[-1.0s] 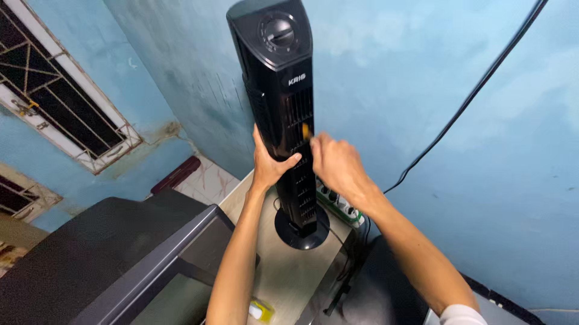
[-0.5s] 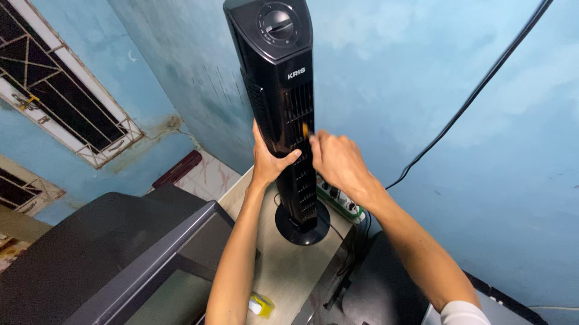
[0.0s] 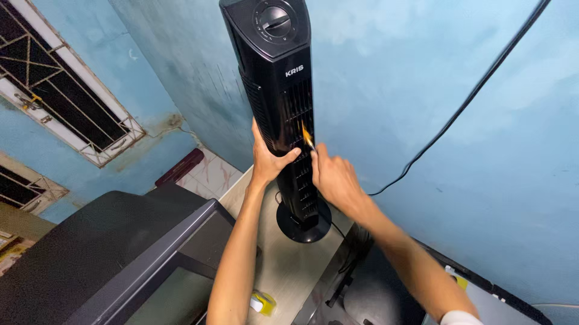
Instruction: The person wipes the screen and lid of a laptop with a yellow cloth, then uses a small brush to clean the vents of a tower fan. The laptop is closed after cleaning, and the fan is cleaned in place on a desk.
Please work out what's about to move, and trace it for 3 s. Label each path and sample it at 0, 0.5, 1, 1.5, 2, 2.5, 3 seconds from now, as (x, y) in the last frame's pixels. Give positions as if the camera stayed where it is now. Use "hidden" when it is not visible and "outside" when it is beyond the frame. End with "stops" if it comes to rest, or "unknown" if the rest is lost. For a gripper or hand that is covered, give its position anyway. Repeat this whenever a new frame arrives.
small brush with yellow bristles: (309, 141) (312, 149) (312, 154) (312, 155) (311, 146) (310, 146) (309, 150)

